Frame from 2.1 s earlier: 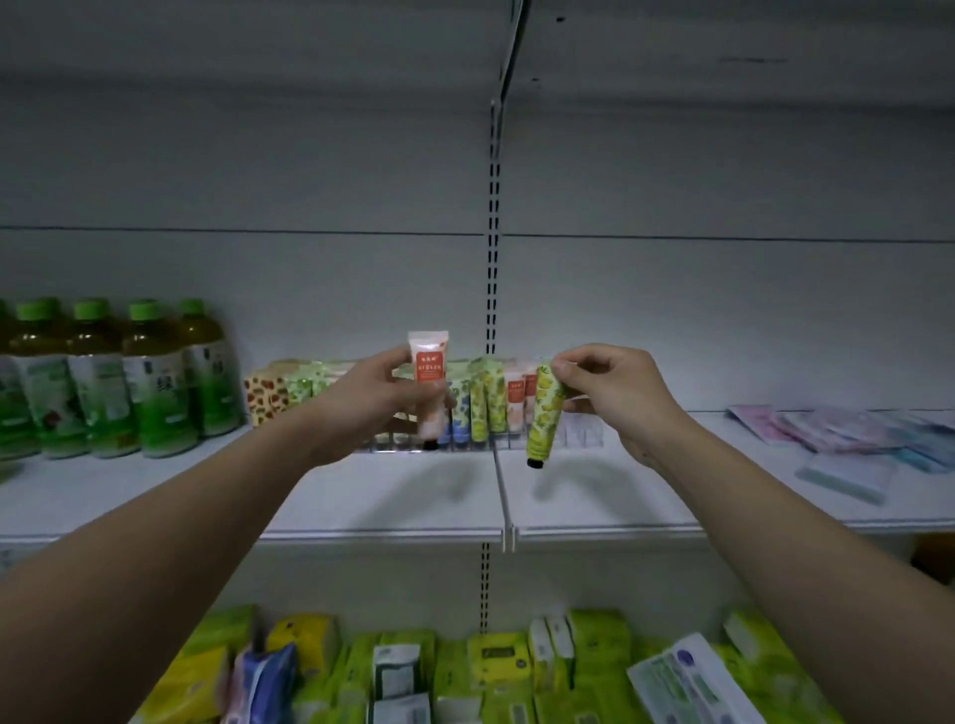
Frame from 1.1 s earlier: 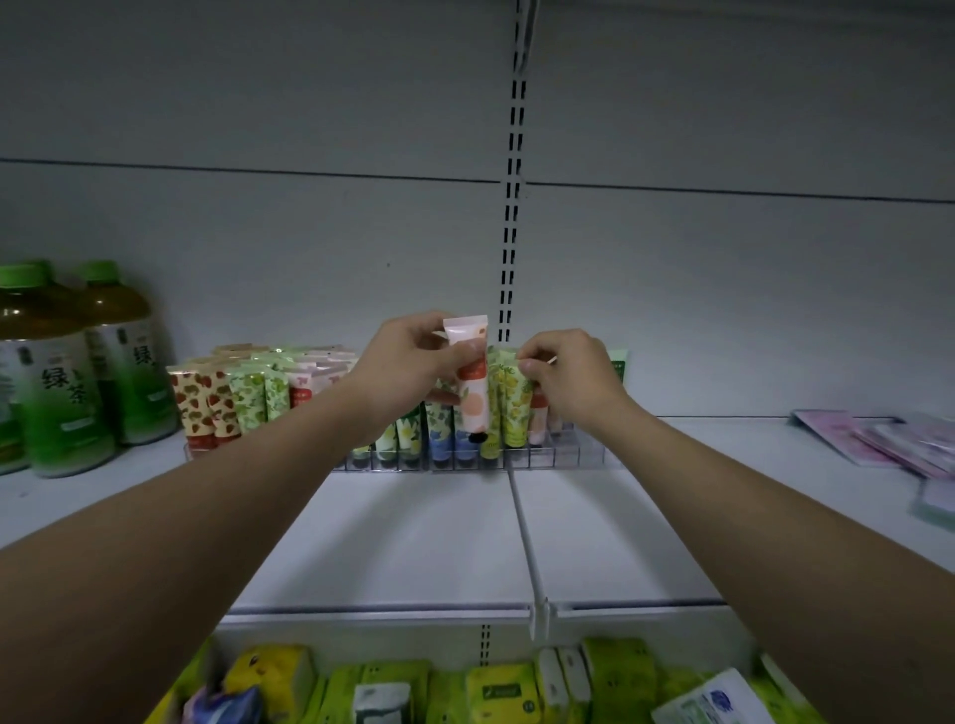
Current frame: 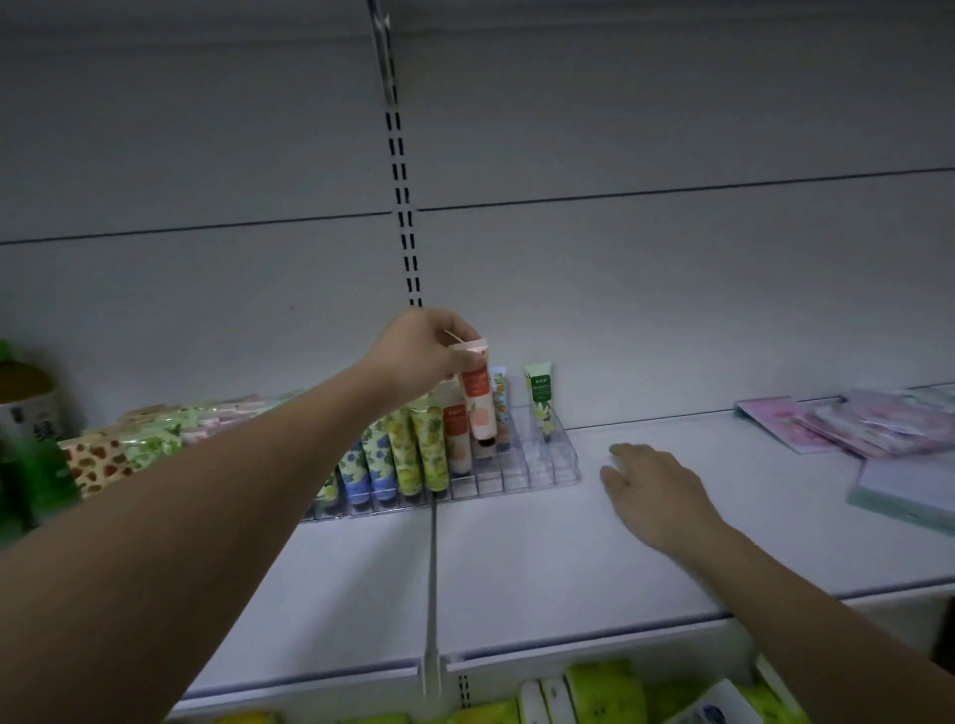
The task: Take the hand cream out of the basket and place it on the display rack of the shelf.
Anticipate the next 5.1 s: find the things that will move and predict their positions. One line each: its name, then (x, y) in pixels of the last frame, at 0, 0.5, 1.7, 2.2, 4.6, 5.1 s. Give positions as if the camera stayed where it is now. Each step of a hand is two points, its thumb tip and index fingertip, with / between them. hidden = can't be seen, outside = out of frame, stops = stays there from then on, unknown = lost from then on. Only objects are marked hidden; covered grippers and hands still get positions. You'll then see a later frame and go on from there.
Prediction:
pink peach hand cream tube: (477, 393) (482, 411) (483, 427) stops
left hand: (481, 358)/(478, 352) (489, 373)/(492, 369) (489, 387)/(487, 381) (483, 412)/(476, 407) outside outside
right hand: (611, 466)/(610, 460) (602, 476)/(596, 461) (602, 473)/(597, 461) (597, 509)/(584, 507) outside outside

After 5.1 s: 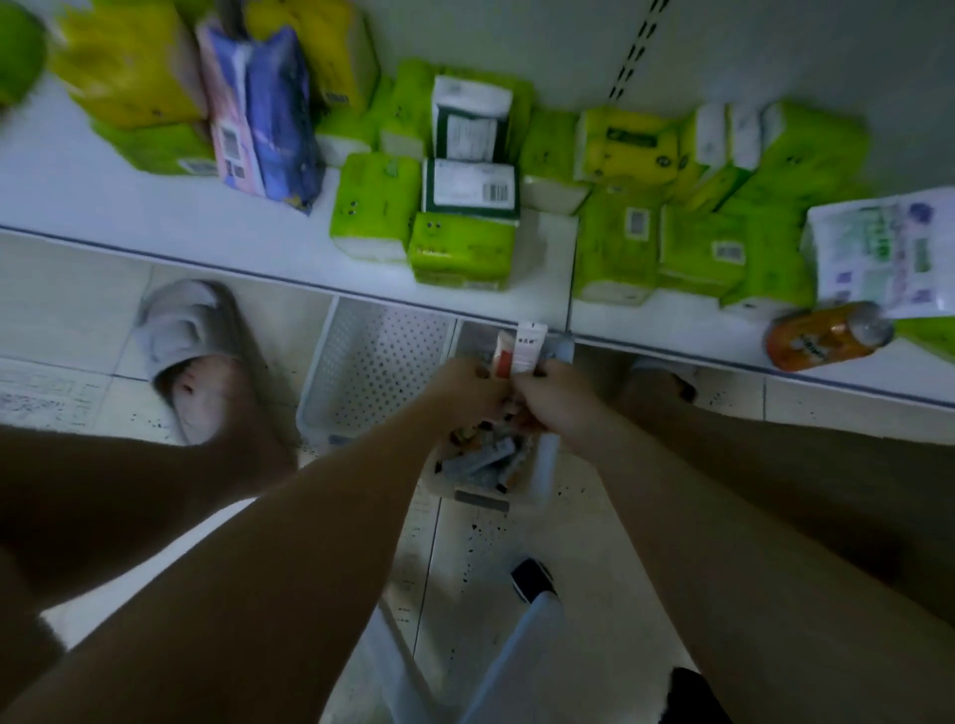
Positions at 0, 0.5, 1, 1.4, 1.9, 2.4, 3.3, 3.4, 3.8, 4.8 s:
pink peach hand cream tube: (503, 360) (705, 132) hidden hidden hidden hidden hidden hidden hidden hidden
pink peach hand cream tube: (527, 354) outside hidden hidden hidden hidden hidden hidden hidden hidden
left hand: (510, 390)/(502, 407) (710, 257)/(741, 206) unknown
right hand: (510, 367)/(503, 375) (947, 56)/(808, 124) unknown

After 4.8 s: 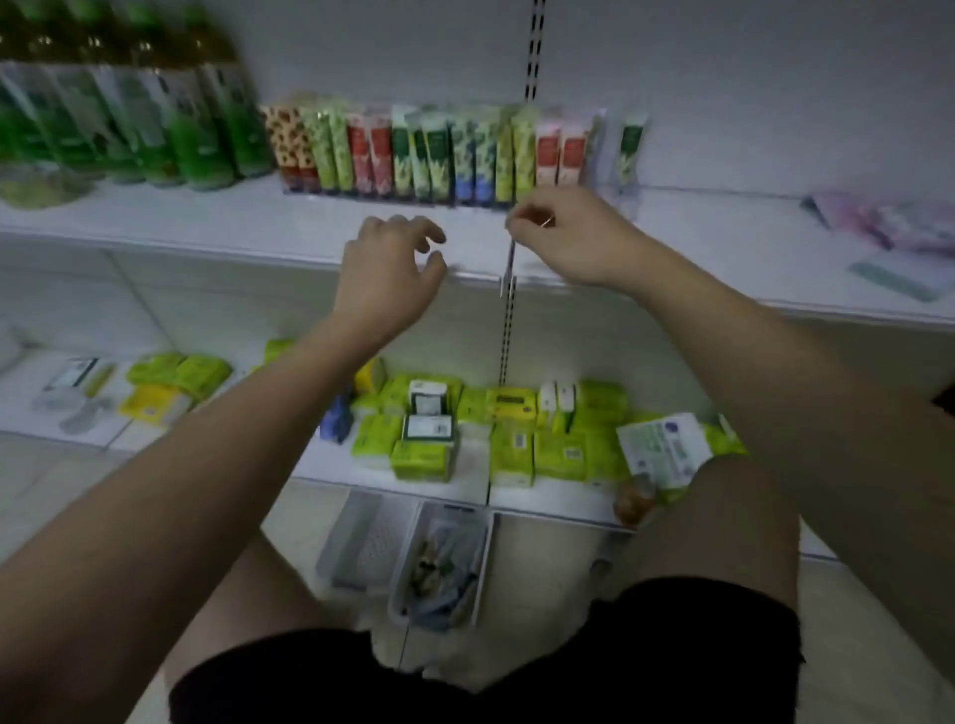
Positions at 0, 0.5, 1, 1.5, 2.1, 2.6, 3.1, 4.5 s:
blue and orange hand cream tube: hidden hidden hidden hidden (414, 464) (480, 257) (584, 96) (588, 47)
blue and orange hand cream tube: hidden hidden hidden hidden (462, 460) (560, 262) (660, 103) (608, 147)
left hand: (434, 252)/(439, 239) (400, 524)/(406, 515) (434, 601)/(430, 588) (438, 610)/(432, 583) (421, 469)/(406, 475) (505, 237)/(487, 229) (597, 48)/(591, 66) (592, 9)/(587, 6)
right hand: (511, 220)/(506, 230) (455, 520)/(468, 532) (454, 584)/(449, 581) (463, 567)/(450, 561) (465, 445)/(464, 444) (567, 214)/(555, 208) (687, 66)/(683, 70) (622, 114)/(617, 111)

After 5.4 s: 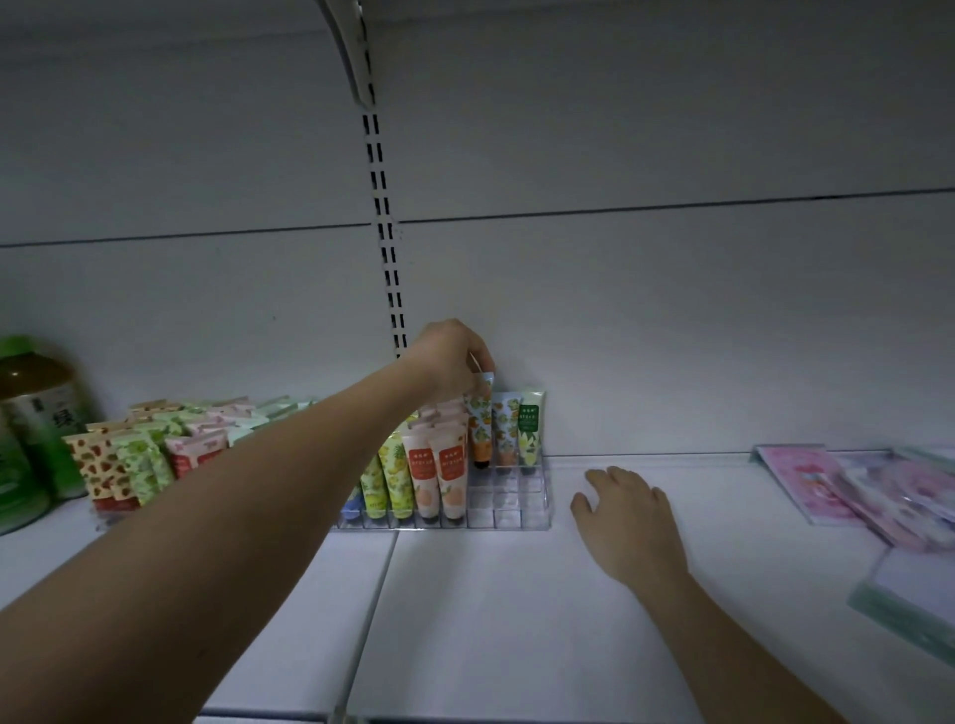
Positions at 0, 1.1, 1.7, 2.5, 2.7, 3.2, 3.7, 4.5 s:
blue and orange hand cream tube: (480, 419) (481, 449) stops
blue and orange hand cream tube: hidden hidden hidden hidden hidden hidden outside (242, 722)
left hand: (484, 385)/(487, 376) (456, 407)/(451, 389) outside outside unknown
right hand: (585, 492)/(590, 478) (571, 495)/(569, 504) outside unknown

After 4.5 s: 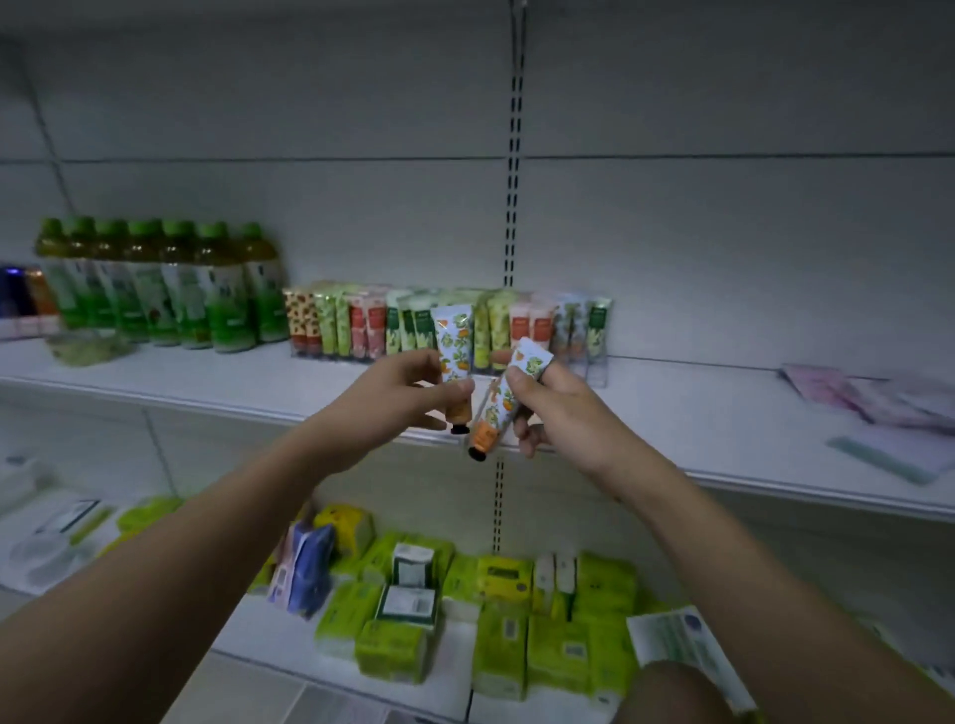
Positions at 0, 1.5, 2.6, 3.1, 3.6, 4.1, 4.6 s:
blue and orange hand cream tube: (455, 366) (568, 303) (559, 333) stops
blue and orange hand cream tube: (506, 399) (584, 319) (580, 331) stops
left hand: (467, 386)/(456, 393) (567, 282)/(570, 274) (559, 293)/(556, 295) (536, 290)/(523, 293) (430, 404)/(428, 401) (360, 690)/(358, 695) outside
right hand: (508, 367)/(494, 362) (588, 303)/(583, 299) (633, 301)/(625, 305) (586, 304)/(580, 316) (454, 385)/(470, 400) (399, 652)/(426, 669) outside

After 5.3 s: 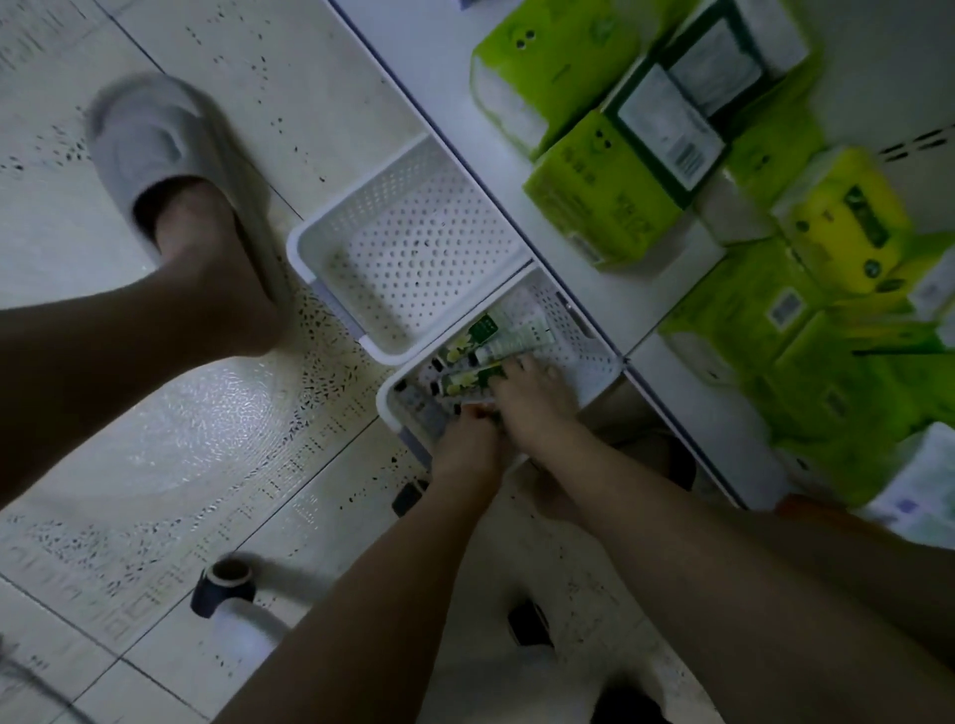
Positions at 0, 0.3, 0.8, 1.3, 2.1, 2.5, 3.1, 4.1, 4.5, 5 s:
blue and orange hand cream tube: hidden hidden (487, 409) (683, 319) hidden hidden hidden hidden hidden hidden
left hand: (506, 438)/(500, 428) (486, 449)/(489, 433) (483, 440)/(486, 424) (484, 403)/(526, 408) unknown
right hand: (506, 413)/(496, 384) (525, 424)/(520, 397) (514, 413)/(519, 408) (706, 328)/(748, 381) unknown

